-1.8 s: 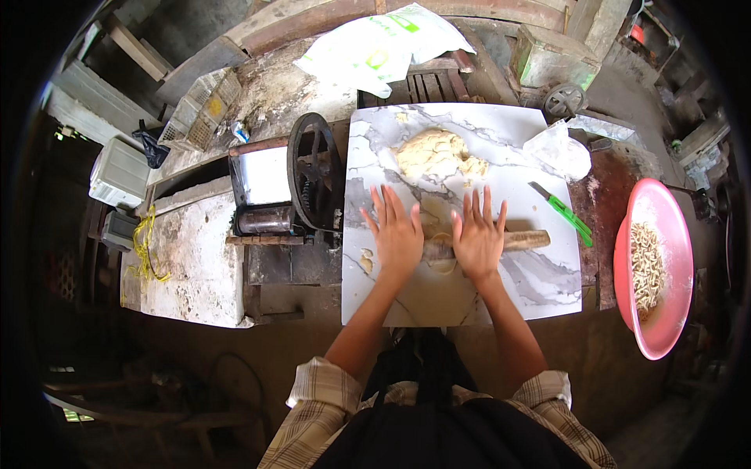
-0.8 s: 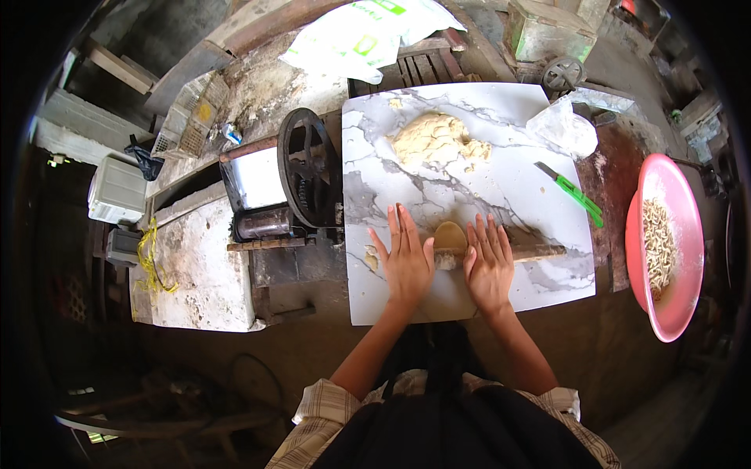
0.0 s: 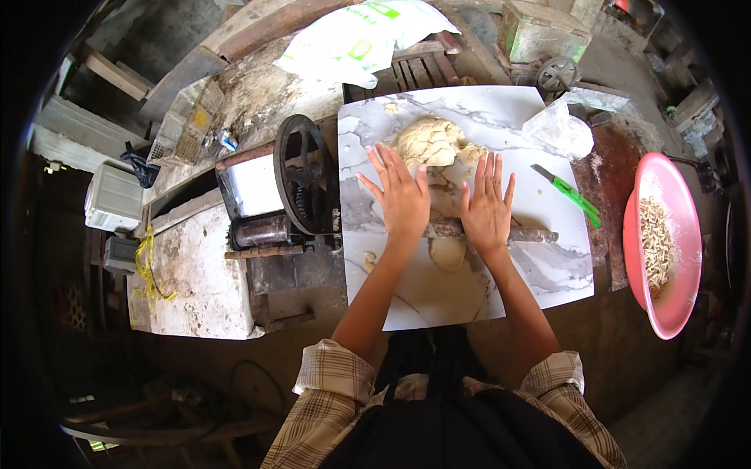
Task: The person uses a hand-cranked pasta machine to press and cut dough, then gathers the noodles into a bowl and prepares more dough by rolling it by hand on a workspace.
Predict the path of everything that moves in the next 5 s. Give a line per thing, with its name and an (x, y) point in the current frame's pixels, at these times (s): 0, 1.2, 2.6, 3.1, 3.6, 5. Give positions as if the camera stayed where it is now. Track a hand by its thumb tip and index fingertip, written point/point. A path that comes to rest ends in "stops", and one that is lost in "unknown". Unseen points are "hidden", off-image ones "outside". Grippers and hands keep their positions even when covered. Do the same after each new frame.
wooden rolling pin: (472, 230) (467, 222) (454, 232) (454, 245) (455, 238) (469, 263)
left hand: (421, 168)/(388, 146) (417, 175)/(409, 177) (405, 188)/(361, 171) (420, 215)/(389, 190) (427, 217)/(418, 219) (436, 225)/(422, 186)
right hand: (467, 186)/(482, 159) (456, 184)/(464, 168) (439, 188)/(453, 155) (448, 221)/(460, 190) (479, 225)/(486, 231) (471, 239)/(502, 224)

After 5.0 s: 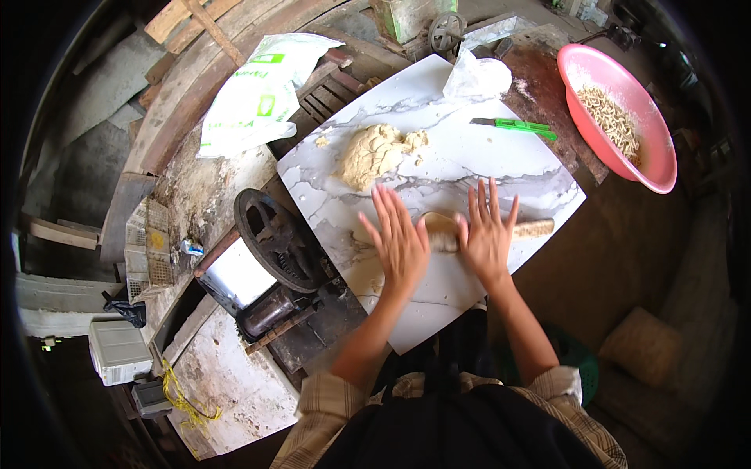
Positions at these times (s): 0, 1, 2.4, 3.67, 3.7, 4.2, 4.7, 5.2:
wooden rolling pin: (467, 237) (463, 210) (451, 208) (449, 225) (451, 226) (461, 237) stops
left hand: (419, 221)/(388, 194) (405, 179)/(401, 184) (411, 208)/(405, 221) (409, 233)/(399, 236) (413, 237)/(402, 239) (417, 259)/(411, 262) (414, 243)/(376, 235) (413, 245)/(375, 240)
right hand: (456, 216)/(475, 186) (456, 166)/(462, 146) (443, 191)/(451, 193) (449, 225)/(436, 200) (453, 230)/(439, 205) (470, 236)/(465, 220) (444, 208)/(439, 180) (444, 215)/(440, 184)

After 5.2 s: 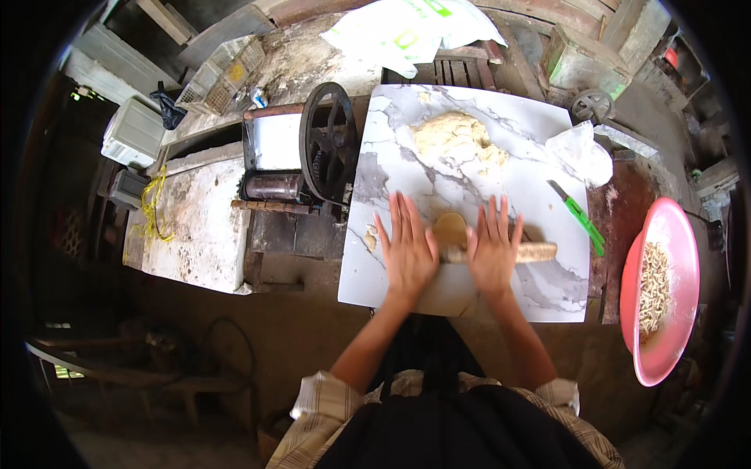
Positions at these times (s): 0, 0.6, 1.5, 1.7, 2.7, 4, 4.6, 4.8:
wooden rolling pin: (469, 252) (472, 255) (471, 228) (470, 222) (463, 246) (462, 236) (468, 247) (472, 256)
left hand: (425, 229)/(401, 199) (426, 231)/(399, 194) (423, 182)/(399, 154) (423, 172)/(391, 147) (428, 248)/(419, 218) (423, 206)/(401, 178) (416, 219)/(406, 225) (426, 228)/(417, 232)
right hand: (469, 228)/(486, 203) (474, 232)/(498, 205) (478, 188)/(510, 165) (479, 180)/(512, 159) (461, 254)/(476, 224) (454, 191)/(486, 161) (486, 221)/(492, 228) (502, 231)/(506, 237)

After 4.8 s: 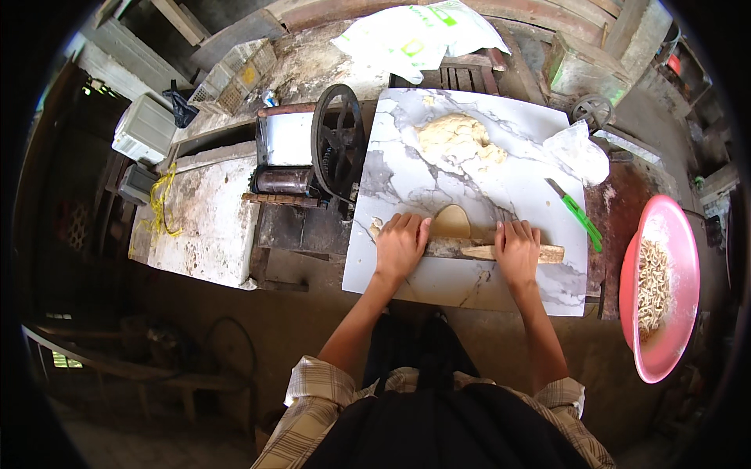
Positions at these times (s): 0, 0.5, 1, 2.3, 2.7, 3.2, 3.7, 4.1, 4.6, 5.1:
wooden rolling pin: (472, 250) (481, 227) (480, 219) (481, 230) (474, 247) (462, 240) (466, 250) (469, 221) (468, 216) (463, 227)
left hand: (428, 222)/(419, 226) (431, 166)/(397, 149) (437, 154)/(399, 136) (437, 176)/(412, 152) (431, 235)/(427, 234) (422, 221)/(413, 212) (423, 232)/(400, 204) (428, 170)/(405, 141) (432, 163)/(416, 133) (428, 199)/(423, 205)
right hand: (501, 226)/(504, 232) (474, 180)/(500, 158) (475, 168)/(504, 149) (474, 193)/(503, 172) (477, 232)/(481, 235) (459, 221)/(467, 202) (459, 235)/(474, 206) (481, 182)/(504, 160) (482, 174)/(505, 156) (481, 212)/(485, 220)

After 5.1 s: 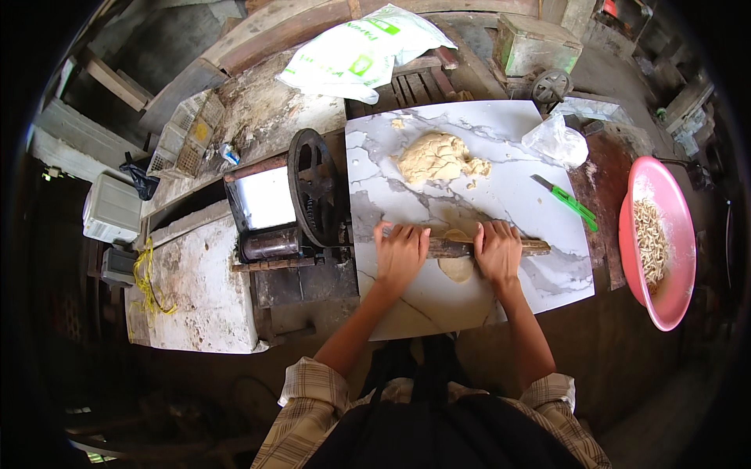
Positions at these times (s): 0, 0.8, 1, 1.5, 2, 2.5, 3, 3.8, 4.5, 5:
wooden rolling pin: (465, 247) (476, 247) (467, 223) (472, 231) (473, 251) (480, 265) (476, 272) (483, 246) (472, 231) (460, 221)
left hand: (424, 230)/(421, 236) (426, 226)/(397, 199) (408, 185)/(374, 168) (424, 195)/(398, 170) (436, 239)/(426, 237) (451, 219)/(447, 193) (435, 245)/(434, 238) (446, 200)/(441, 199) (422, 201)/(417, 209) (419, 207)/(407, 215)
right hand: (478, 228)/(483, 233) (478, 227)/(489, 199) (474, 180)/(492, 155) (482, 197)/(493, 175) (471, 260)/(483, 238) (487, 244)/(507, 230) (488, 264)/(502, 242) (493, 215)/(508, 192) (467, 207)/(471, 186) (462, 204)/(467, 200)

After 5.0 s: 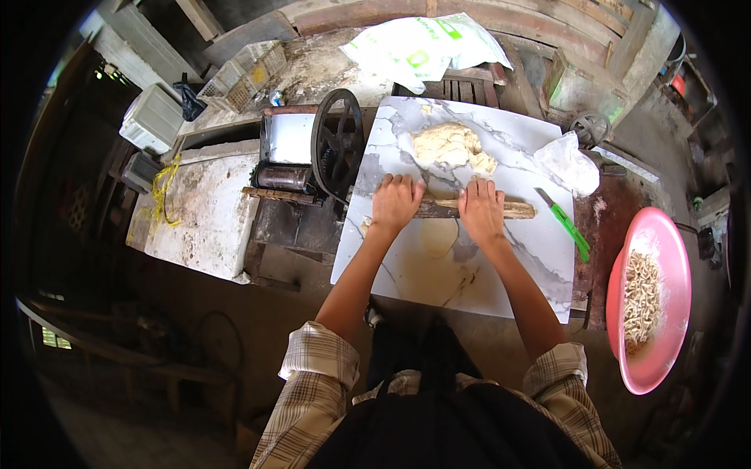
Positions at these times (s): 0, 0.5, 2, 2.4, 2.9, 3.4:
wooden rolling pin: (455, 209) (455, 210) (452, 213) (451, 240) (451, 248) (449, 253)
left hand: (420, 183)/(408, 189) (417, 180)/(408, 177) (413, 172)/(389, 149) (414, 224)/(399, 199) (411, 238)/(400, 215) (411, 245)/(402, 221)
right hand: (461, 194)/(469, 193) (464, 193)/(469, 177) (463, 185)/(466, 175) (459, 233)/(462, 220) (456, 247)/(458, 230) (452, 251)/(456, 231)

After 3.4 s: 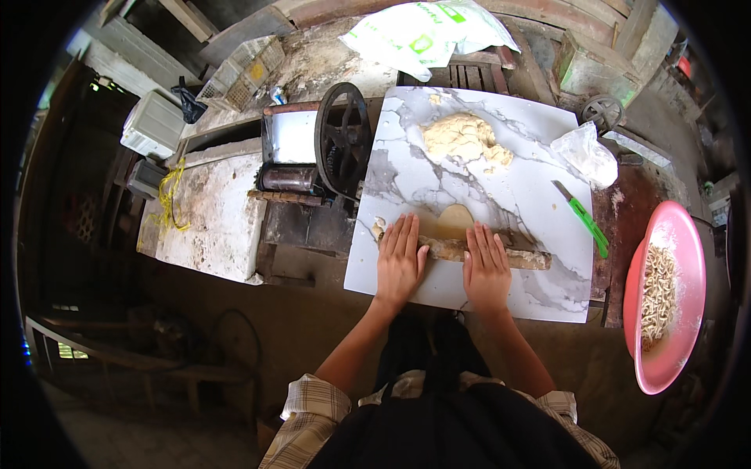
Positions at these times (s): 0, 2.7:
wooden rolling pin: (466, 252) (567, 214)
green-handled knife: (583, 216) (533, 202)
left hand: (426, 243)/(415, 218) (494, 185)/(492, 164)
right hand: (468, 249)/(473, 227) (530, 213)/(514, 173)

